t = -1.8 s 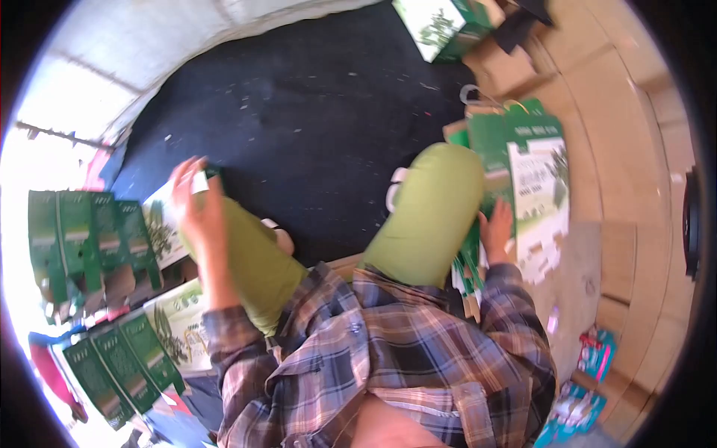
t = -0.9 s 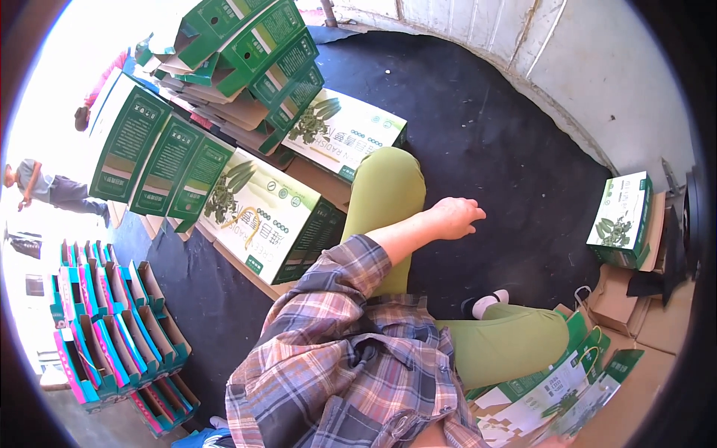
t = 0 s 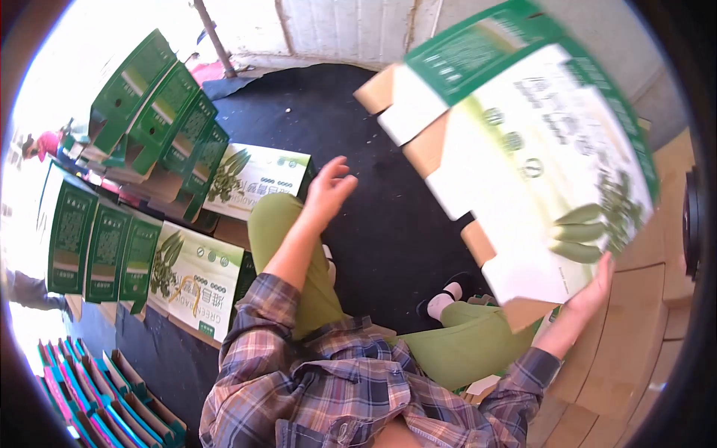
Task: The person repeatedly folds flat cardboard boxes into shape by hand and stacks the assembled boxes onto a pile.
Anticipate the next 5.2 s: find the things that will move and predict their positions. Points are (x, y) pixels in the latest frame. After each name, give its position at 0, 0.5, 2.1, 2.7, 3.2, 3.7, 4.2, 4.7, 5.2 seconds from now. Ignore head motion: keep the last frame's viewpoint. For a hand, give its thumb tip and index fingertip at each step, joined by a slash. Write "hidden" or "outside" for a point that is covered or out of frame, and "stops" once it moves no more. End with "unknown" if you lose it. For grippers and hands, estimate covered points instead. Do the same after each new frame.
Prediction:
green and white cardboard radish gift box: (527, 162) (421, 191) (428, 211) (423, 211) (430, 212) (423, 210) (422, 224) (422, 222) (418, 226)
left hand: (354, 179)/(343, 158) (299, 150)/(301, 143) (349, 172)/(348, 165) (366, 194)/(361, 154) (374, 194)/(403, 170) (374, 205)/(399, 192) (370, 220)/(381, 218) (376, 199)/(375, 163) (379, 208)/(378, 172)
right hand: (609, 251)/(604, 236) (545, 225)/(522, 219) (512, 217)/(513, 201) (511, 214)/(516, 199) (489, 222)/(506, 196) (479, 236)/(482, 212) (476, 248)/(488, 225) (478, 240)/(482, 223) (465, 235)/(484, 216)

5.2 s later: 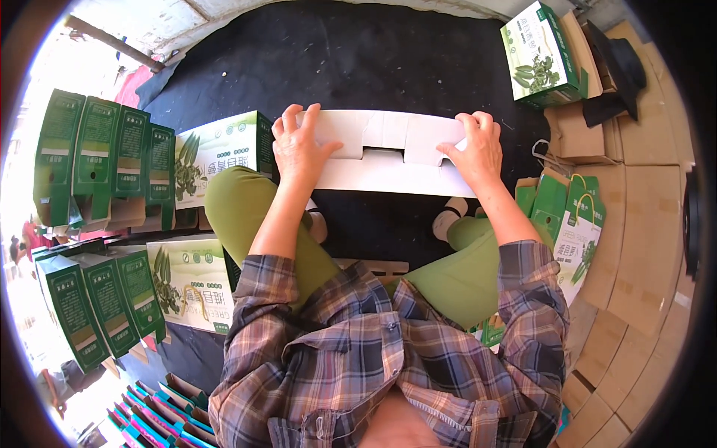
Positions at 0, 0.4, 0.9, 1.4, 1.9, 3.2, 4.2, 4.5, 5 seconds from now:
green and white cardboard radish gift box: (384, 152) (386, 175) (385, 177) (383, 133) (384, 142) stops
left hand: (334, 146)/(317, 108) (299, 115)/(294, 116) (302, 153)/(293, 135) (289, 142)/(296, 137) (306, 137)/(296, 136) (291, 139)/(301, 105) (333, 160)/(324, 102) (336, 167)/(320, 114) (314, 149)/(320, 124)
right hand: (444, 147)/(461, 119) (482, 124)/(477, 134) (476, 142)/(463, 153) (475, 149)/(465, 150) (485, 140)/(469, 156) (474, 155)/(473, 114) (449, 153)/(450, 107) (452, 138)/(458, 123) (448, 173)/(445, 138)

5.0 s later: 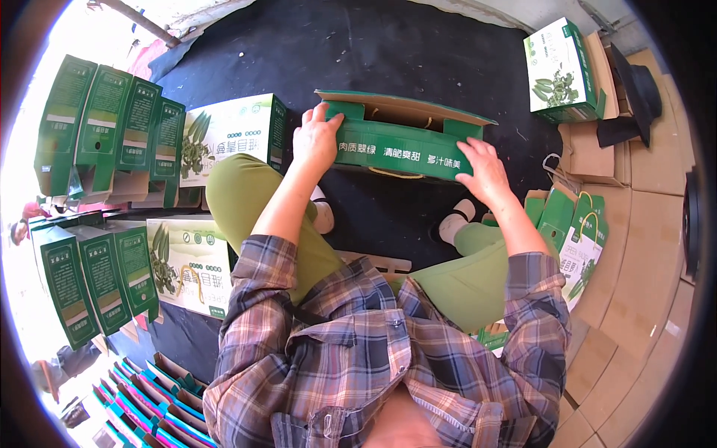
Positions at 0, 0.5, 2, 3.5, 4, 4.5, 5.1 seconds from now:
green and white cardboard radish gift box: (401, 139) (398, 137) (393, 109) (209, 137) (210, 135) (212, 132) (210, 125)
left hand: (331, 137)/(340, 113) (339, 153)/(352, 126) (363, 146)/(361, 109) (215, 158)/(230, 154) (212, 158)/(231, 154) (214, 155)/(230, 155) (226, 147)/(223, 141)
right hand: (463, 176)/(463, 141) (460, 180)/(453, 139) (470, 162)/(467, 139) (464, 184)/(459, 157) (462, 185)/(456, 158) (463, 187)/(457, 159) (512, 162)/(513, 131)

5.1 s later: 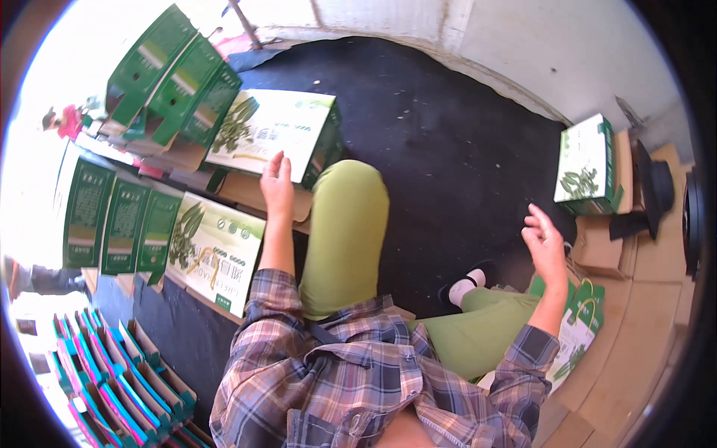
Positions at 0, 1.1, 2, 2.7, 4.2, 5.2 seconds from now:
green and white cardboard radish gift box: (569, 336) (548, 348) (635, 298) (513, 233) (516, 199) (486, 195)
left hand: (286, 159)/(283, 153) (390, 224)/(401, 203) (396, 211)/(407, 187) (442, 217)/(453, 201) (405, 190)/(408, 179) (375, 146)/(377, 148)
right hand: (526, 232)/(532, 206) (496, 350)/(525, 342) (638, 358)/(642, 349) (487, 237)/(491, 233) (566, 215)/(581, 208) (547, 230)/(557, 201)

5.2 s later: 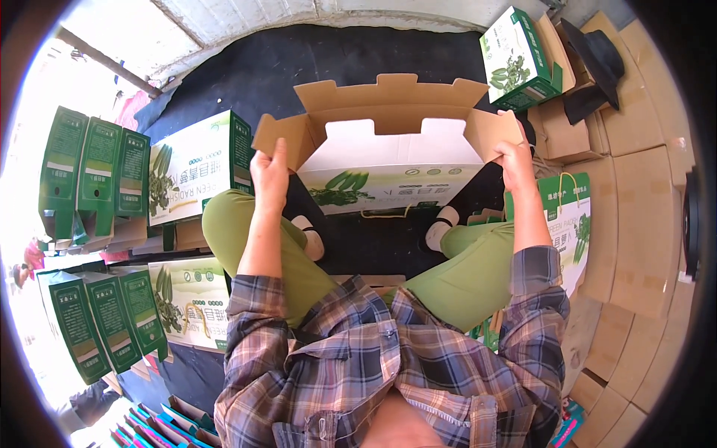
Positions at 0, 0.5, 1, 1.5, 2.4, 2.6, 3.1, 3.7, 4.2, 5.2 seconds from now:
green and white cardboard radish gift box: (390, 146) (368, 146) (372, 152) (360, 155) (365, 153) (369, 151) (367, 150) (367, 152) (375, 190) (379, 162)
left hand: (282, 139)/(286, 139) (251, 148)/(219, 129) (299, 143)/(297, 104) (326, 184)/(311, 146) (309, 173)/(295, 139) (319, 159)/(305, 133) (335, 178)/(328, 150) (337, 187)/(329, 161) (279, 149)/(290, 159) (299, 175)/(303, 178)
right hand: (499, 146)/(499, 113) (486, 157)/(482, 127) (491, 166)/(485, 133) (479, 159)/(478, 127) (443, 160)/(439, 147) (446, 151)/(443, 135) (434, 175)/(425, 148) (436, 180)/(427, 158) (458, 159)/(453, 168) (455, 177)/(453, 176)

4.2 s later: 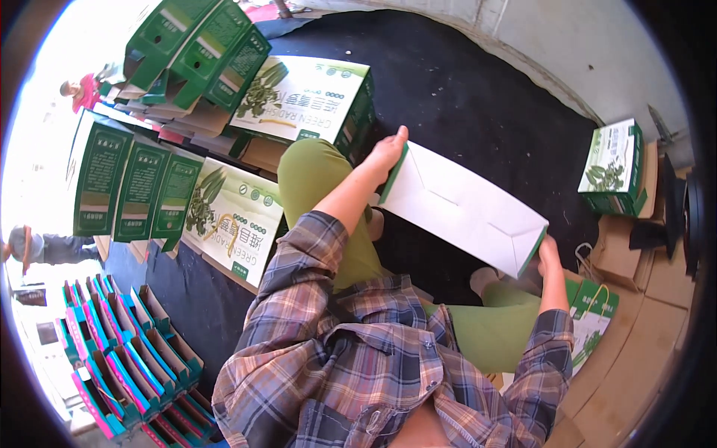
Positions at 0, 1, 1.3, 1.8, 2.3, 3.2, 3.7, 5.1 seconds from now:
green and white cardboard radish gift box: (462, 211) (477, 189) (471, 198) (471, 200) (473, 199) (470, 202) (466, 203) (472, 204)
left hand: (404, 127)/(404, 141) (406, 159)/(406, 164) (411, 150)/(408, 148) (406, 161)/(408, 139) (420, 146)/(412, 134) (431, 146)/(419, 144) (406, 186)/(410, 157) (424, 193)/(427, 169)
right hand: (537, 225)/(528, 230) (527, 239)/(524, 237) (529, 245)/(525, 239) (533, 227)/(542, 216) (533, 229)/(544, 211) (521, 228)/(535, 209) (514, 229)/(528, 206) (508, 250)/(525, 225)

